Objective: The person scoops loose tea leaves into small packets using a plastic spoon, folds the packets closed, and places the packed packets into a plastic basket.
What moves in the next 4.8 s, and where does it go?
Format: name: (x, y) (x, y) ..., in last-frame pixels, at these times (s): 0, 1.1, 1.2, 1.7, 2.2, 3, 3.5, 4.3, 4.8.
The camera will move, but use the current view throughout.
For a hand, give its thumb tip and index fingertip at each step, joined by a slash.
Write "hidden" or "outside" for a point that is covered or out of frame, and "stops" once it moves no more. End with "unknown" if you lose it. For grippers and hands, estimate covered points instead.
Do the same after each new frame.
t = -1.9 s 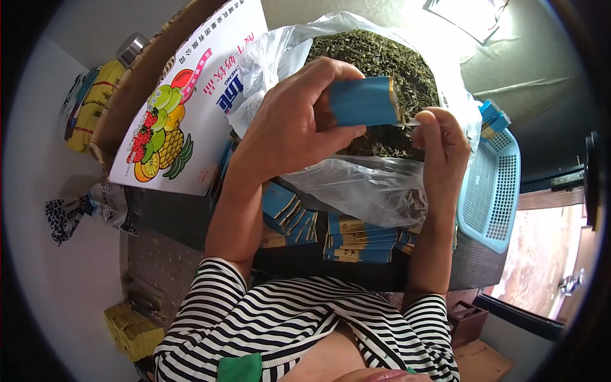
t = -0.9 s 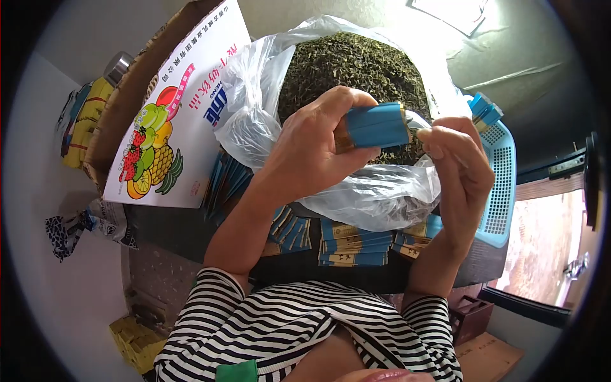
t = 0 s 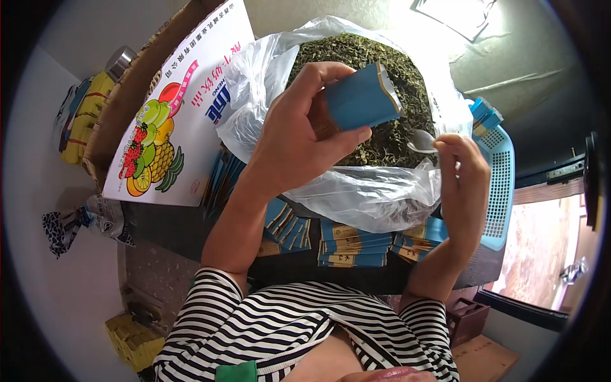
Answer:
clear plastic spoon: (430, 145) (421, 136) (411, 140) (435, 113) (447, 135) hidden hidden hidden hidden
blue and gold tea packet: (357, 99) (370, 131) (372, 133) (369, 110) (370, 120) (377, 215) (387, 278) (450, 284) (452, 282)
left hand: (362, 133)/(351, 77) (365, 153)/(369, 109) (368, 154)/(373, 110) (371, 145)/(366, 91) (371, 154)/(369, 98) (376, 274)/(376, 175) (382, 318)/(394, 259) outside outside
right hand: (443, 143)/(443, 142) (443, 132)/(432, 127) (418, 145)/(413, 131) (469, 135)/(467, 121) (486, 153)/(480, 141) (515, 258)/(502, 232) (414, 302)/(420, 295) (472, 291)/(479, 287) (477, 287)/(483, 284)

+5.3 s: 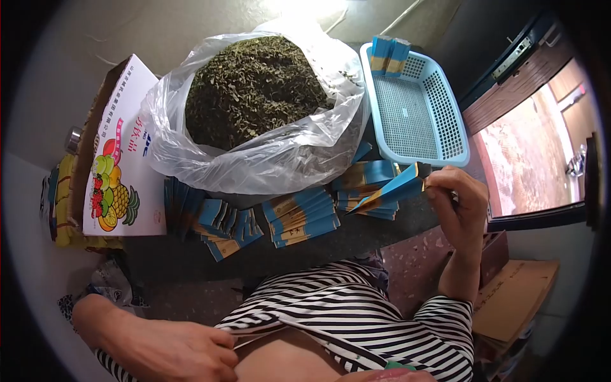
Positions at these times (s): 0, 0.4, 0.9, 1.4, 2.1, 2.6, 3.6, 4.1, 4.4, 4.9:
clear plastic spoon: hidden hidden hidden hidden hidden hidden (437, 170) (408, 179) (422, 170) (407, 174)
blue and gold tea packet: (393, 190) (398, 192) (441, 101) (421, 69) (414, 63) stops
left hand: outside outside outside (234, 349)/(244, 323) (277, 292)/(286, 265) (285, 283)/(294, 260) (295, 223)/(291, 210) (300, 221)/(291, 206) (294, 218)/(287, 206) (288, 217)/(286, 212)
right hand: (428, 187)/(430, 182) (436, 192)/(439, 186) (466, 94)/(466, 94) (431, 59)/(431, 58) (423, 49)/(424, 50) (435, 51)/(435, 47) (438, 168)/(438, 179) (411, 172)/(405, 180) (427, 171)/(424, 181) (423, 172)/(410, 170)

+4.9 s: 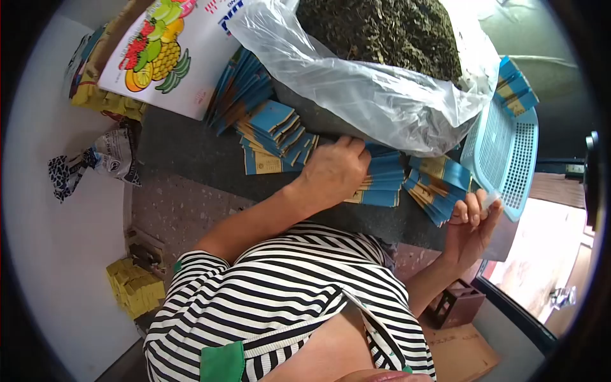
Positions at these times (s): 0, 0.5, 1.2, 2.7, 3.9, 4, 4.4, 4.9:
clear plastic spoon: (491, 201) (484, 197) (458, 193) (474, 95) (459, 20) (467, 23) (431, 50) (427, 14)
blue and gold tea packet: (374, 153) (383, 169) (374, 161) (412, 80) (387, 16) (377, 7) outside outside
left hand: (356, 167)/(357, 161) (363, 168)/(369, 160) (345, 166)/(335, 162) (401, 115)/(421, 47) (381, 43)/(386, 1) (377, 33)/outside (360, 12)/outside (355, 9)/outside
right hand: (502, 208)/(497, 199) (500, 222)/(497, 206) (505, 205)/(476, 195) (501, 84)/(478, 83) (501, 4)/(478, 14) (513, 14)/(495, 24) (445, 35)/(441, 45) (446, 4)/(435, 13)

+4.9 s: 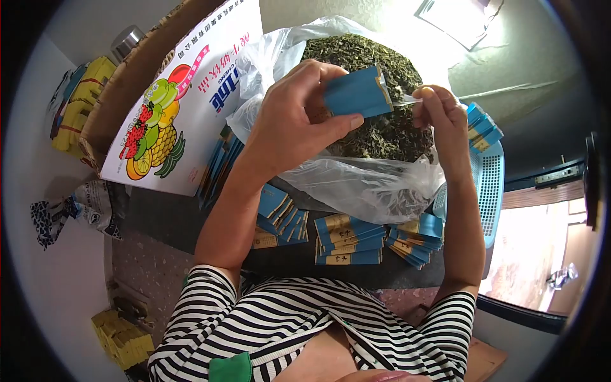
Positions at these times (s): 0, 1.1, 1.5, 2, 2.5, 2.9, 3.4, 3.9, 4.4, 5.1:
clear plastic spoon: (408, 100) (424, 87) (413, 105) (419, 92) (417, 105) (425, 84) (453, 94) hidden hidden hidden
blue and gold tea packet: (351, 94) (361, 102) (352, 88) (352, 92) (367, 109) (368, 101) (376, 98) (374, 97) (464, 120) (474, 134)
left hand: (352, 117)/(346, 78) (363, 121)/(354, 88) (355, 112)/(342, 75) (353, 113)/(342, 76) (367, 129)/(360, 88) (371, 125)/(360, 85) (382, 124)/(366, 85) (353, 86)/(375, 118) (406, 170)/(419, 170) (375, 236)/(382, 222)
right hand: (426, 90)/(415, 96) (464, 96)/(449, 87) (430, 101)/(423, 101) (439, 82)/(426, 88) (433, 88)/(418, 99) (466, 92)/(451, 82) (486, 93)/(469, 92) (475, 101)/(464, 83) (514, 151)/(514, 135) (486, 137)/(486, 134)

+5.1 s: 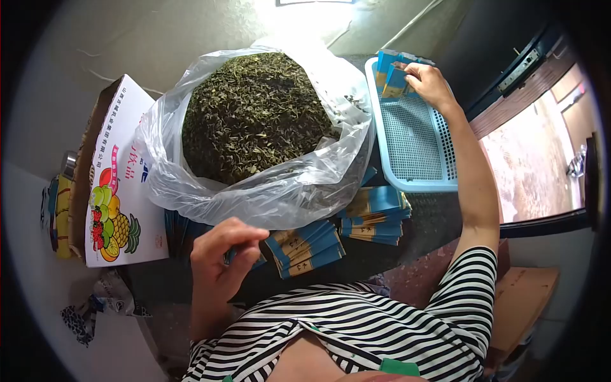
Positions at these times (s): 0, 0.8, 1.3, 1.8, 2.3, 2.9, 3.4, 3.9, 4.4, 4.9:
clear plastic spoon: hidden hidden (441, 189) (364, 251) (393, 228) (345, 250) (322, 235) (316, 217) (394, 293) outside
blue and gold tea packet: hidden hidden hidden (307, 230) (311, 238) (283, 244) (275, 239) (271, 222) (248, 190) (231, 168)
left hand: (262, 248)/(264, 233) (250, 249)/(248, 238) (268, 258)/(268, 246) (298, 243)/(295, 229) (297, 254)/(295, 251) (268, 266)/(259, 266) (264, 259)/(253, 260) (281, 243)/(259, 189) (261, 216)/(239, 165) (250, 196)/(219, 140)
right hand: (408, 76)/(407, 74) (404, 69)/(405, 61) (473, 157)/(456, 147) (398, 229)/(372, 236) (424, 222)/(407, 223) (369, 244)/(362, 241) (341, 224)/(336, 227) (339, 192)/(322, 201) (478, 282)/(442, 276) unknown

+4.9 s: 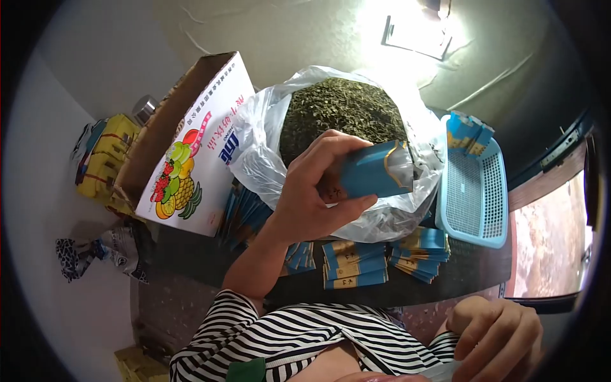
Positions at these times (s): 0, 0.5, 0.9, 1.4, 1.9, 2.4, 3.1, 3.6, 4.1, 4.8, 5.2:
clear plastic spoon: (445, 371) (457, 266) (448, 199) (434, 147) (412, 129) (393, 115) (373, 115) (378, 147) (389, 120) (372, 105) (383, 128)
blue and gold tea packet: (368, 173) (356, 160) (343, 149) (338, 142) (332, 134) (331, 132) (339, 133) (328, 128) (330, 132) (343, 133) (332, 117)
left hand: (371, 199)/(368, 148) (356, 185)/(351, 137) (349, 172)/(339, 129) (340, 165)/(332, 123) (334, 154)/(323, 118) (334, 149)/(321, 118) (344, 149)/(332, 121) (331, 148)/(317, 114) (335, 151)/(322, 121) (348, 151)/(336, 122) (327, 127)/(338, 128)

